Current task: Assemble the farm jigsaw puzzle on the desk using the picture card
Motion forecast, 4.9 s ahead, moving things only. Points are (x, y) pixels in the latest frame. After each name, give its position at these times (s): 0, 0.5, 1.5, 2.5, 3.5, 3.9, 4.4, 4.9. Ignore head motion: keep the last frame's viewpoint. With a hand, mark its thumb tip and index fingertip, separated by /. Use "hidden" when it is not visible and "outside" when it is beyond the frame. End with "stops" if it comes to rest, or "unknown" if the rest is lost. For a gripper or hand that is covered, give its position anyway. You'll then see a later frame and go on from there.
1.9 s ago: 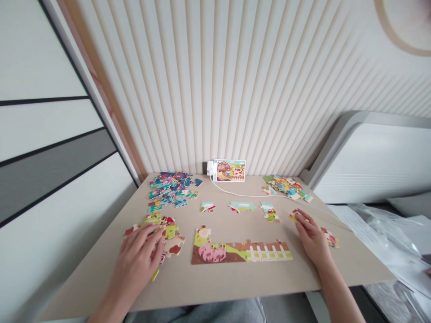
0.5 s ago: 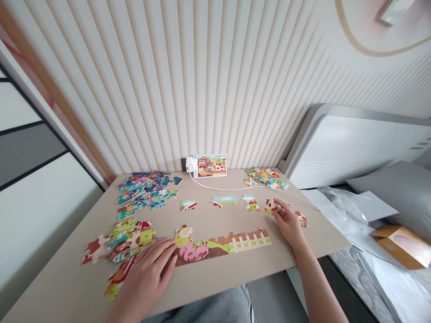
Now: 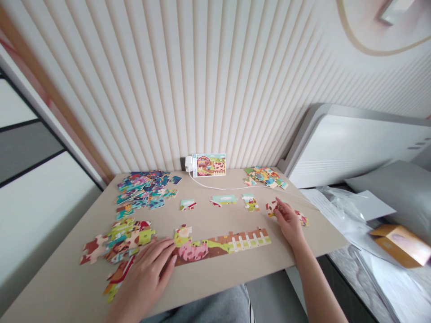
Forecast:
cow-patterned puzzle piece: (271, 208) (268, 210) (265, 212) (255, 216) stops
right hand: (275, 210)/(277, 198) (273, 210)/(270, 204) (272, 210)/(270, 202) (261, 216)/(254, 213) (262, 220)/(254, 215) (262, 220)/(254, 215) (262, 219)/(253, 212) (261, 217)/(254, 210)

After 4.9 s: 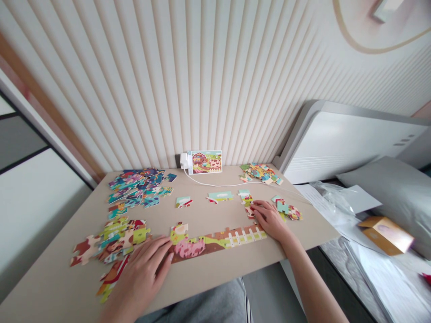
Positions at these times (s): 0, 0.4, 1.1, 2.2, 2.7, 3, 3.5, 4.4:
left hand: (170, 257)/(173, 243) (170, 257)/(173, 243) (170, 257)/(174, 243) (211, 270)/(219, 256) (264, 272)/(256, 240) stops
right hand: (257, 212)/(250, 206) (256, 212)/(249, 206) (257, 211)/(250, 206) (259, 221)/(251, 215) (262, 223)/(251, 217) (262, 226)/(252, 220) (262, 229)/(251, 222) (260, 231)/(250, 223)

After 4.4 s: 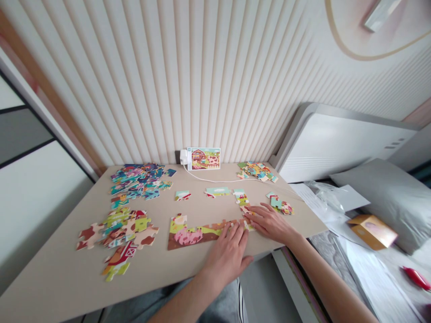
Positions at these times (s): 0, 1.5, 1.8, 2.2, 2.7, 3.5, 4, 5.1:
light blue sky puzzle piece: (276, 203) (276, 203) (276, 203) (276, 203) (276, 203) (276, 203) (276, 203) (252, 195)
left hand: (255, 258)/(250, 231) (255, 258)/(250, 231) (255, 258)/(250, 231) (255, 258)/(250, 231) (255, 258)/(250, 231) (254, 258)/(250, 231) (253, 258)/(250, 232) (255, 262)/(255, 243)
right hand: (254, 223)/(245, 216) (255, 214)/(246, 207) (254, 213)/(246, 207) (256, 215)/(246, 211) (256, 220)/(246, 212) (252, 220)/(244, 209) (252, 216)/(243, 205) (257, 194)/(258, 183)

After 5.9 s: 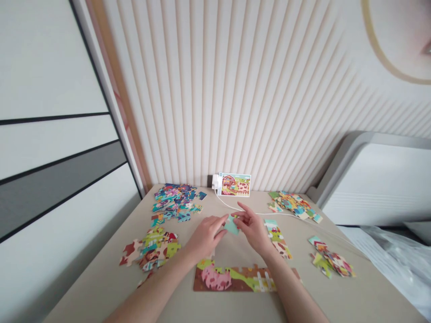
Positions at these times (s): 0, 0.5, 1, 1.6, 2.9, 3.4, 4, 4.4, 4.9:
light blue sky puzzle piece: (232, 225) (229, 222) (236, 220) (225, 223) (234, 220) (233, 219) (271, 212) (268, 222) (263, 224)
left hand: (225, 231)/(230, 218) (221, 231)/(224, 226) (202, 220)/(204, 219) (207, 226)/(209, 226) (208, 226)/(210, 227) (208, 226)/(210, 225) (212, 227)/(216, 226) (236, 241)/(241, 236) (245, 243)/(249, 234)

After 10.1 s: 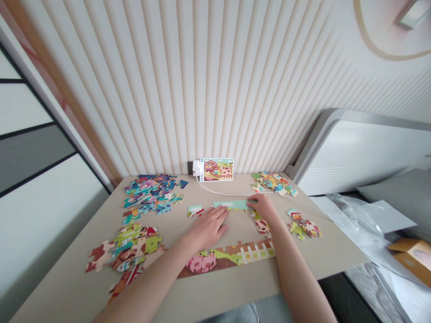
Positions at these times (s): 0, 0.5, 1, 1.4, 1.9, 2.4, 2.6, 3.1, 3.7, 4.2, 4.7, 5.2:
left hand: (227, 226)/(231, 212) (227, 226)/(231, 212) (228, 224)/(228, 214) (225, 222)/(223, 217) (225, 223)/(224, 217) (225, 223)/(224, 217) (225, 223)/(224, 217) (225, 223)/(224, 219) (225, 223)/(225, 219) (226, 223)/(225, 218) (224, 222)/(226, 215) (222, 221)/(224, 213)
right hand: (250, 204)/(248, 201) (250, 203)/(250, 200) (251, 203)/(254, 201) (254, 206)/(253, 200) (254, 205)/(253, 199) (263, 193)/(261, 193) (258, 206)/(263, 200) (261, 219)/(262, 209) (258, 217)/(258, 213) (257, 216)/(256, 211) (255, 215)/(255, 211) (289, 213)/(293, 208)

